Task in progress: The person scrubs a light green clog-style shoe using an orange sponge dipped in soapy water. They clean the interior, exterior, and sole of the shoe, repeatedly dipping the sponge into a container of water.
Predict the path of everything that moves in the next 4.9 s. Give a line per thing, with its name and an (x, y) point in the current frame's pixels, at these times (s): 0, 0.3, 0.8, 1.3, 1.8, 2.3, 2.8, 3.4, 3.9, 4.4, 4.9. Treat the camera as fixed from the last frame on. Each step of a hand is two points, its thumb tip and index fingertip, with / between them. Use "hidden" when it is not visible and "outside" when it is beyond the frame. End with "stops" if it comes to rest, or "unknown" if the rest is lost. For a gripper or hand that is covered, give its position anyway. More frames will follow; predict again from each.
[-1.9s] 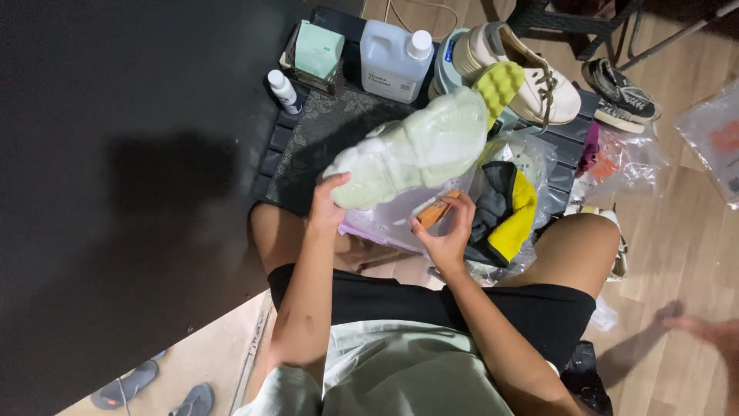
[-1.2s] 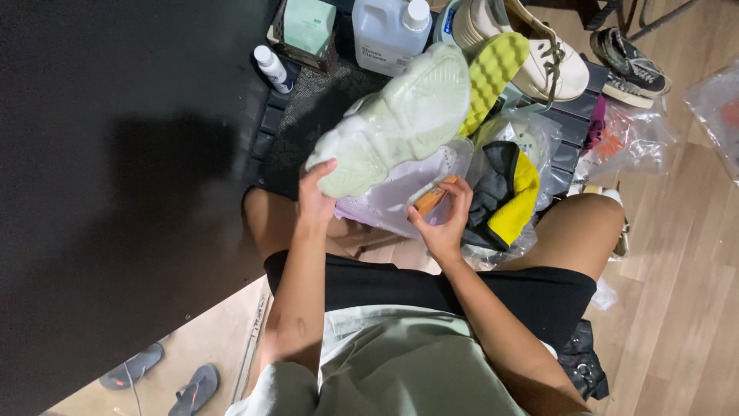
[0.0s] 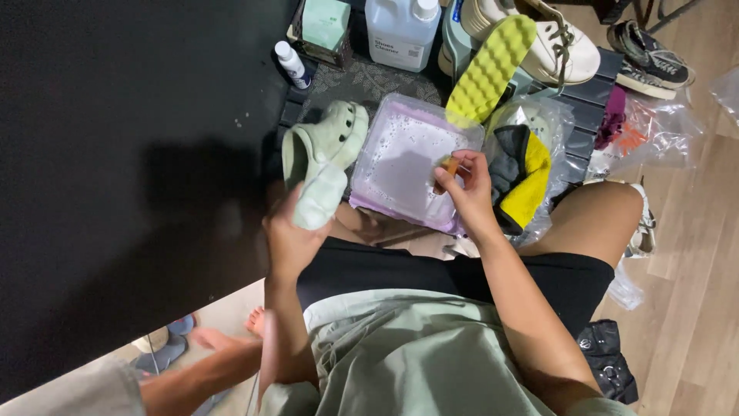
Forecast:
light green clog: (326, 159) (338, 145) (387, 150) (402, 155) (408, 151) (411, 145) (410, 146) (401, 155) (396, 148) (398, 141) (404, 137)
orange scrubbing brush: (448, 172) (447, 179) (460, 173) (448, 154) (450, 153) (469, 145) (458, 148) (470, 131) (452, 149) (446, 159) (448, 167)
left hand: (336, 213)/(311, 182) (349, 217)/(316, 186) (380, 227)/(353, 193) (398, 235)/(370, 199) (414, 227)/(384, 201) (411, 227)/(382, 196) (409, 225)/(393, 194) (403, 231)/(382, 196) (406, 225)/(382, 192) (405, 223)/(381, 195) (413, 222)/(394, 195)
right hand: (430, 171)/(450, 156) (440, 167)/(448, 157) (429, 183)/(478, 152) (411, 171)/(449, 145) (405, 163)/(442, 152) (428, 156)/(465, 142) (415, 161)/(456, 141) (430, 144)/(469, 131) (435, 145)/(453, 139) (426, 152)/(441, 151) (441, 148)/(451, 149)

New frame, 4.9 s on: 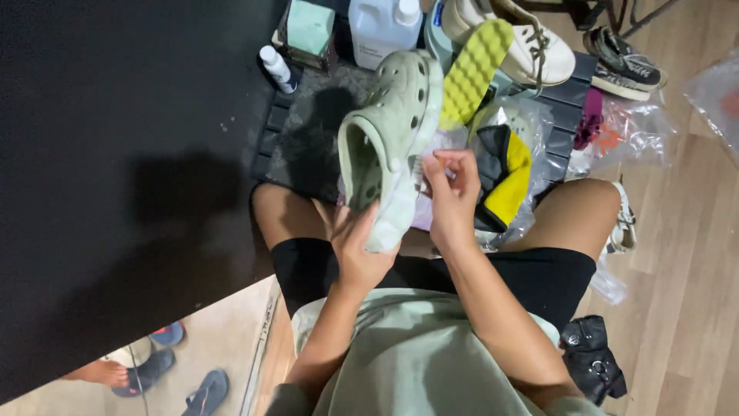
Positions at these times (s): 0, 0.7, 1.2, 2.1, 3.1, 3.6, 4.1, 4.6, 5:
light green clog: (390, 146) (395, 157) (387, 154) (387, 157) (387, 166) (394, 158) (388, 146) (398, 146) (394, 137)
orange scrubbing brush: (433, 173) (441, 166) (427, 178) (432, 174) (451, 140) (445, 150) (456, 164) (442, 181) (392, 203)
left hand: (401, 227)/(382, 201) (395, 234)/(381, 206) (387, 232)/(373, 202) (386, 232)/(378, 204) (385, 241)/(358, 204) (407, 229)/(359, 201) (355, 218)/(335, 198) (344, 213)/(330, 196) (350, 207)/(335, 187)
right hand: (426, 155)/(436, 156) (404, 176)/(435, 157) (388, 196)/(418, 172) (401, 188)/(427, 165) (416, 159)/(443, 136) (409, 158)/(440, 145) (420, 166)/(453, 151) (406, 212)/(454, 160) (353, 242)/(390, 195)

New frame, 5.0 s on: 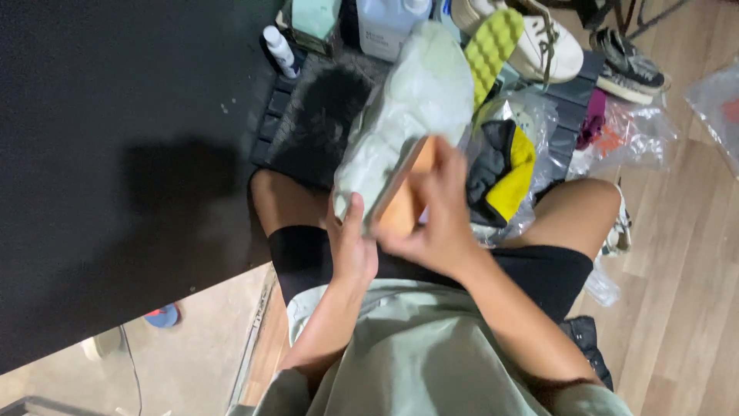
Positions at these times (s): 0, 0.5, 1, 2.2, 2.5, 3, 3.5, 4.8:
light green clog: (408, 121) (384, 139) (397, 135) (405, 155) (391, 157) (384, 162) (376, 158) (364, 154)
orange scrubbing brush: (404, 188) (485, 146) (490, 156) (487, 201) (489, 178) (461, 173) (459, 175) (448, 179)
left hand: (358, 191)/(343, 171) (323, 173)/(343, 167) (308, 171)/(349, 169) (427, 237)/(413, 200) (409, 236)/(399, 229) (398, 229)/(405, 228) (394, 227)/(409, 214) (389, 207)/(386, 176)
right hand: (362, 227)/(403, 180) (452, 156)/(492, 128) (548, 160)/(502, 129) (521, 191)/(467, 163) (524, 195)/(508, 142) (431, 206)/(457, 152) (417, 208)/(457, 158) (437, 184)/(453, 164)

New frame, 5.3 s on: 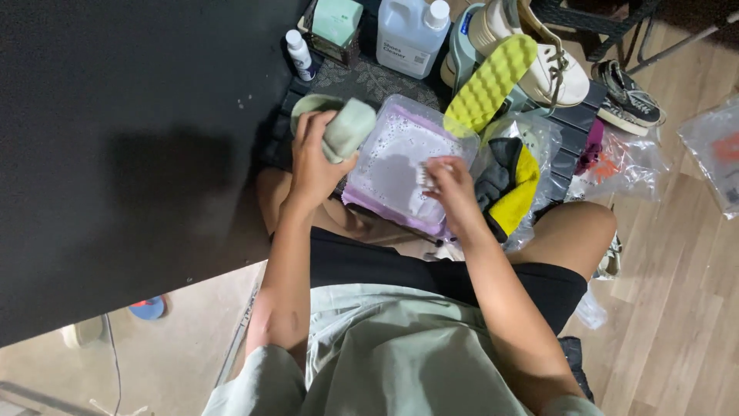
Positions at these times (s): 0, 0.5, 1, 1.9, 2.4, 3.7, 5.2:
light green clog: (335, 127) (352, 134) (325, 122) (311, 123) (309, 120) (335, 140) (346, 152)
orange scrubbing brush: (432, 177) (418, 166) (416, 167) (426, 167) (430, 164) (439, 159) (406, 150)
left hand: (355, 154)/(338, 113) (360, 169)/(340, 136) (366, 138)/(316, 122) (341, 138)/(300, 79) (274, 93)/(267, 88) (311, 145)/(311, 117) (337, 166)/(341, 136)
right hand: (430, 162)/(436, 161) (399, 193)/(413, 159) (397, 180)/(420, 156) (404, 171)/(430, 154) (410, 165)/(434, 153) (429, 151)/(438, 150) (389, 148)/(412, 134)

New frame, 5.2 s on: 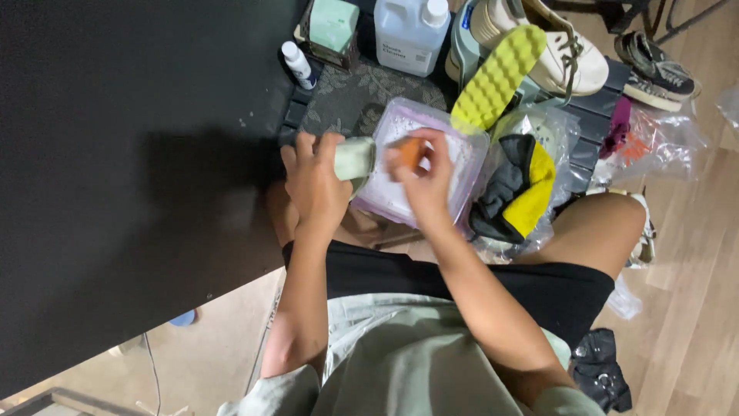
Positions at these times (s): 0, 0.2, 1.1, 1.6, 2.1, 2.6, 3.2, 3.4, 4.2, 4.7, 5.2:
light green clog: (344, 162) (343, 157) (349, 150) (351, 152) (351, 150) (352, 151) (351, 154) (352, 154) (348, 153) stops
orange scrubbing brush: (406, 155) (385, 148) (385, 145) (419, 139) (432, 138) (440, 141) (434, 158) (432, 166) (433, 154) (424, 130) (439, 136)
left hand: (337, 176)/(337, 146) (341, 172)/(339, 144) (352, 149)/(345, 131) (344, 152)/(345, 131) (347, 151)/(343, 131) (346, 150)/(345, 134) (345, 153)/(344, 137) (346, 153)/(344, 137) (340, 156)/(336, 137) (344, 156)/(337, 136) (344, 151)/(338, 135)
right hand: (388, 154)/(412, 137) (361, 150)/(388, 135) (359, 141)/(387, 124) (401, 136)/(425, 130) (410, 135)/(435, 130) (421, 136)/(449, 130) (417, 162)/(439, 151) (410, 182)/(428, 154) (416, 162)/(441, 143) (399, 127)/(430, 113) (420, 137)/(445, 127)

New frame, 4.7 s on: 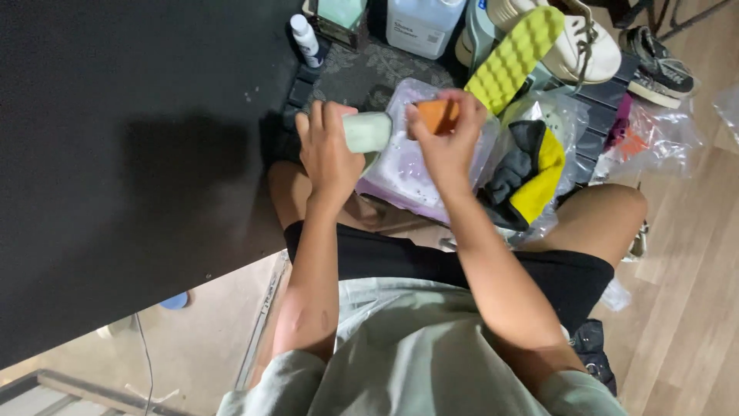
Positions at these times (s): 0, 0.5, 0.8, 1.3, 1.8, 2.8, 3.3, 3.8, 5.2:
orange scrubbing brush: (434, 117) (447, 123) (395, 121) (413, 121) (424, 127) (438, 130) (444, 129) (441, 146) (413, 138)
right hand: (409, 112)/(440, 99) (428, 124)/(453, 114) (362, 124)/(398, 100) (392, 119)/(422, 104) (407, 134)/(431, 118) (422, 125)/(446, 119) (429, 124)/(454, 118) (420, 138)/(445, 135) (393, 132)/(419, 126)

